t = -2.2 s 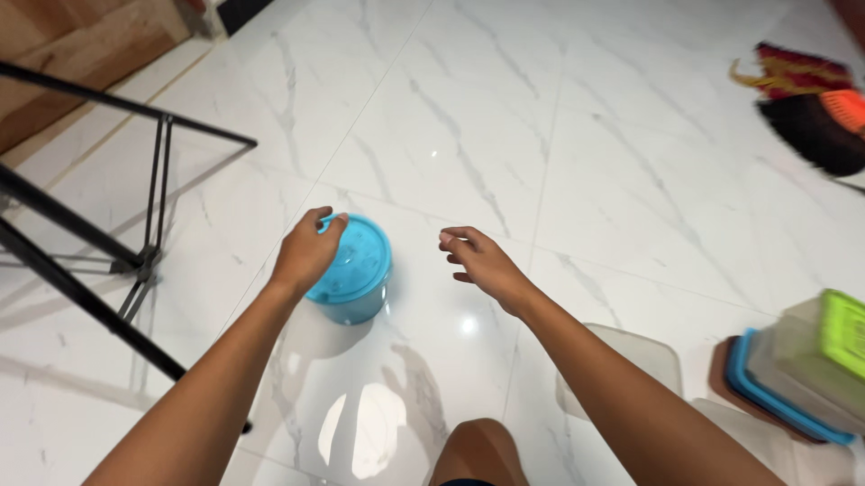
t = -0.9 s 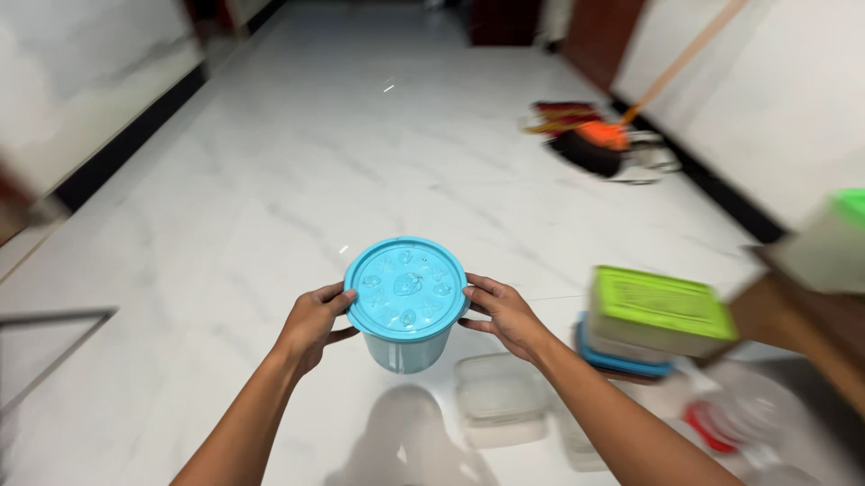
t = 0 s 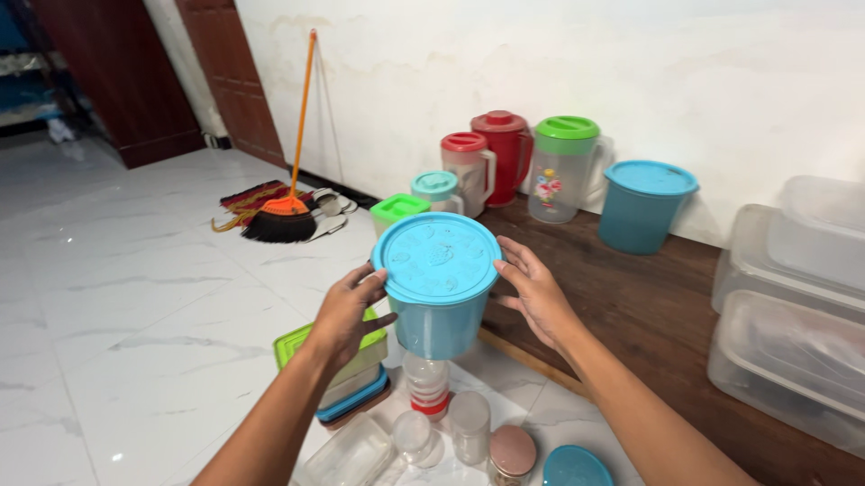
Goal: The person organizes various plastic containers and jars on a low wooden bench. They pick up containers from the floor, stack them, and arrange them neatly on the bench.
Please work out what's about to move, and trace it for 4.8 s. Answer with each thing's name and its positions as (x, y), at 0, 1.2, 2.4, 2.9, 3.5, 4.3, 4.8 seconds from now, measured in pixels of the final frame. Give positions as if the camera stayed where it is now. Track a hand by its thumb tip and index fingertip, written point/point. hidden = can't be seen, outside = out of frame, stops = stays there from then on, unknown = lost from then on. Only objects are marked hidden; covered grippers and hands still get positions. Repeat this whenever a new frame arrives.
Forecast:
round blue lidded canister: (437, 281) (646, 138) (654, 131) stops
left hand: (383, 270)/(382, 264) (633, 116)/(608, 112) (557, 164)/(541, 167) (431, 234)/(430, 230) (314, 334)/(317, 324) (304, 350)/(282, 341) (291, 342)/(284, 337)
right hand: (498, 260)/(499, 239) (662, 146)/(703, 117) (614, 193)/(626, 182) (518, 266)/(526, 252) (441, 345)/(454, 331) (371, 320)/(389, 303) (379, 316)/(385, 303)

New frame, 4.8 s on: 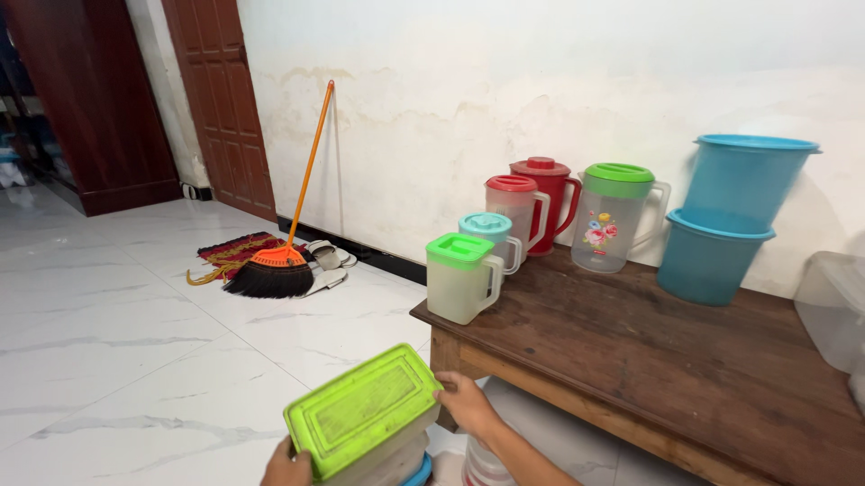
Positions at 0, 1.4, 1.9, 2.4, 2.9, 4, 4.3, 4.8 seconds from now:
rectangular box with lime green lid: (365, 418) (642, 369) (625, 334) (617, 300) (601, 283) stops
clear box with white and pink contents: (399, 468) (399, 468) (399, 468) (399, 468) (399, 468) (399, 468) (399, 468) (365, 467)
left hand: (311, 428)/(298, 420) (605, 369)/(572, 325) (590, 375)/(547, 331) (586, 353)/(555, 314) (574, 324)/(556, 288) (564, 387)/(552, 353) (469, 437)/(455, 404) outside/(320, 460)
right hand: (436, 395)/(438, 376) (702, 420)/(711, 382) (666, 376)/(654, 335) (643, 331)/(636, 298) (624, 307)/(618, 280) (680, 424)/(677, 396) (585, 465)/(582, 432) (413, 456)/(424, 434)

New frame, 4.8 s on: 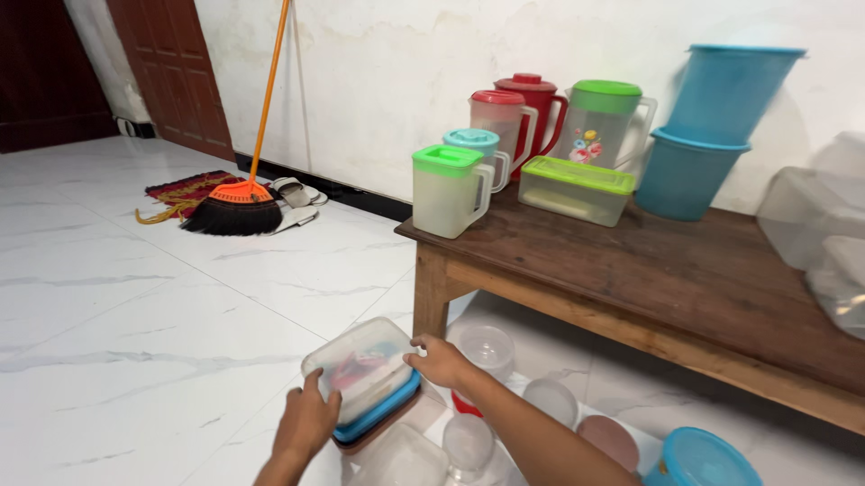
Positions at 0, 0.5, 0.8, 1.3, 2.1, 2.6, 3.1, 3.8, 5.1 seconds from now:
clear box with white and pink contents: (359, 369) (359, 372) (353, 379) (401, 300) (571, 268) (572, 266) (562, 245) (546, 216) (546, 208)
left hand: (334, 391)/(314, 366) (331, 405)/(322, 384) (311, 393)/(313, 392) (367, 325)/(348, 323) (534, 273)/(515, 268) (542, 319)/(565, 265) (533, 290)/(542, 240) (514, 251)/(517, 209) (486, 233)/(487, 207)
right hand: (406, 357)/(414, 342) (399, 365)/(414, 347) (394, 356)/(392, 336) (457, 316)/(450, 286) (609, 297)/(614, 268) (608, 292)/(606, 261) (587, 268)/(585, 242) (556, 236)/(560, 215) (554, 220)/(557, 200)

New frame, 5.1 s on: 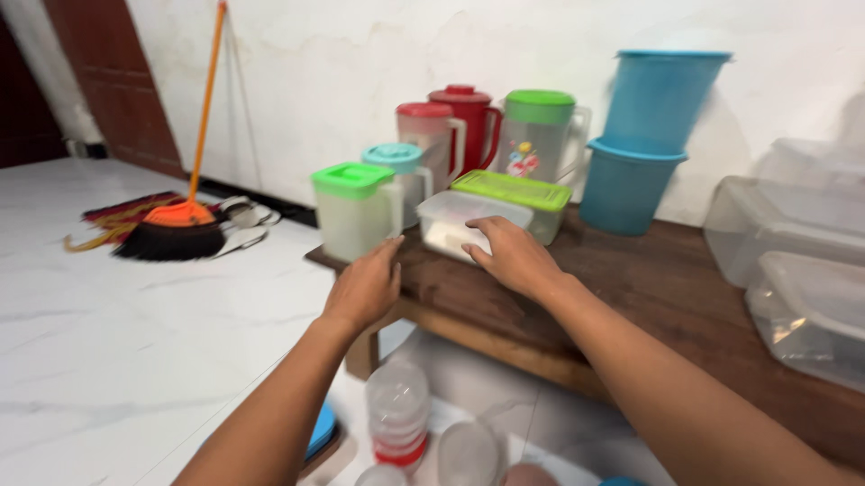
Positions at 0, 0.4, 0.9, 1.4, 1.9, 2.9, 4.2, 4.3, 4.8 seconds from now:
flat blue rectangular box: (319, 429) (319, 429) (284, 439) (289, 441) (237, 378) (494, 331) (625, 318) (623, 319) (600, 322)
left hand: (394, 268)/(398, 239) (259, 366)/(254, 342) (230, 469)/(207, 460) (239, 478)/(229, 466) (164, 423)/(156, 401) (432, 345)/(419, 309) (572, 372)/(542, 304) (572, 372)/(542, 305) (547, 365)/(518, 303)
right hand: (470, 250)/(475, 227) (319, 347)/(328, 331) (328, 413)/(347, 396) (333, 424)/(348, 407) (296, 399)/(299, 369) (551, 373)/(564, 360) (670, 360)/(685, 354) (670, 361)/(684, 357) (640, 365)/(656, 360)

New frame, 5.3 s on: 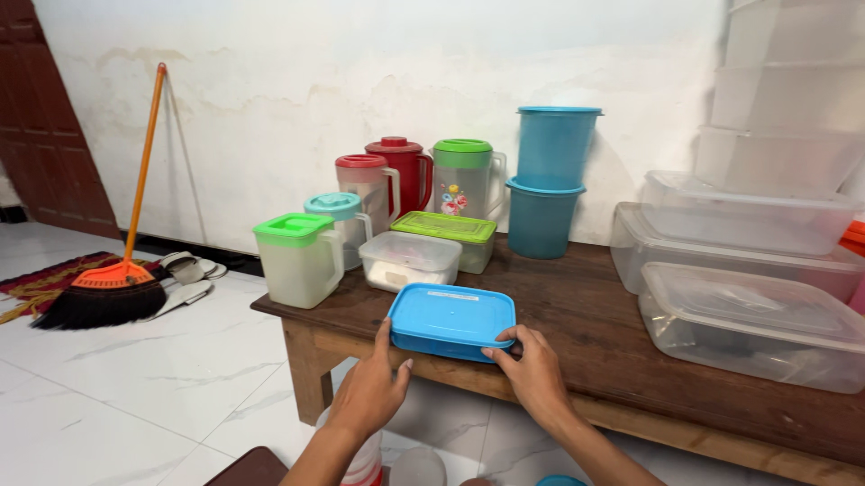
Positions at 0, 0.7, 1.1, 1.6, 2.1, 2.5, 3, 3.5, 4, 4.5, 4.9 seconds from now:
flat blue rectangular box: (453, 321) (450, 290) (447, 225) (452, 215) (451, 213) (444, 217) stops
flat brown rectangular box: (251, 470) (251, 470) (251, 470) (251, 470) (251, 470) (251, 470) (251, 470) (251, 470) (263, 479) (217, 451) (194, 374)
left hand: (408, 363)/(381, 317) (402, 332)/(374, 284) (424, 263)/(422, 223) (427, 236)/(427, 211) (429, 231)/(423, 207) (368, 240)/(357, 213) (230, 324)/(214, 294) (197, 448)/(177, 433) outside outside/(165, 479) (124, 415)/(124, 408)
right hand: (485, 351)/(497, 346) (486, 322)/(501, 316) (477, 243)/(492, 239) (471, 227)/(482, 224) (483, 228)/(492, 216) (469, 232)/(475, 223) (341, 299)/(346, 291) (263, 427)/(274, 415) (303, 457)/(318, 440) (260, 440)/(271, 414) (255, 392)/(267, 368)

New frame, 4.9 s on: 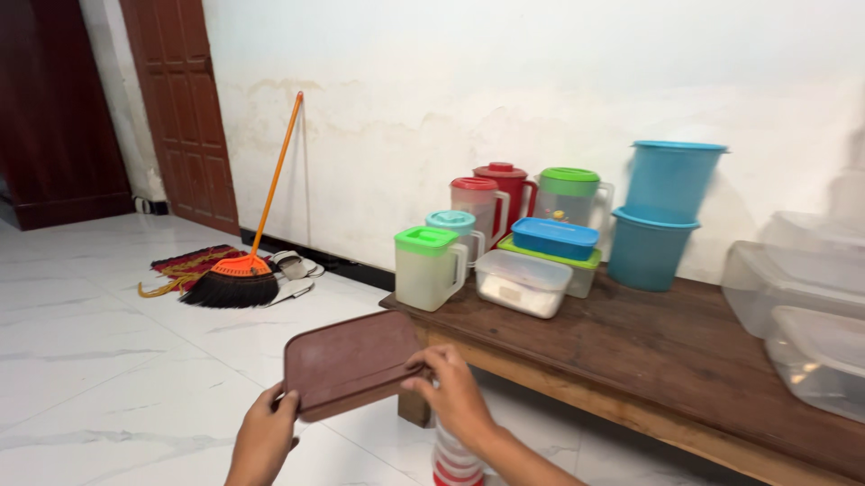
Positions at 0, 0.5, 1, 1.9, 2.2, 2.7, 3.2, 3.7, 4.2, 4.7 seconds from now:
flat brown rectangular box: (354, 363) (521, 298) (571, 223) (559, 223) stops
empty clear rectangular box: hidden hidden hidden hidden hidden hidden outside outside outside (390, 358)
left hand: (293, 390)/(287, 385) (464, 328)/(439, 299) (540, 249)/(531, 215) (531, 243)/(526, 215) (523, 249)/(516, 222) (441, 297)/(427, 267) outside/(223, 465) outside outside (360, 382)/(316, 344)
right hand: (405, 386)/(412, 366) (567, 326)/(581, 316) (600, 239)/(615, 235) (588, 231)/(591, 223) (597, 237)/(602, 230) (524, 289)/(523, 282) (327, 441)/(332, 423) outside outside (437, 368)/(433, 319)

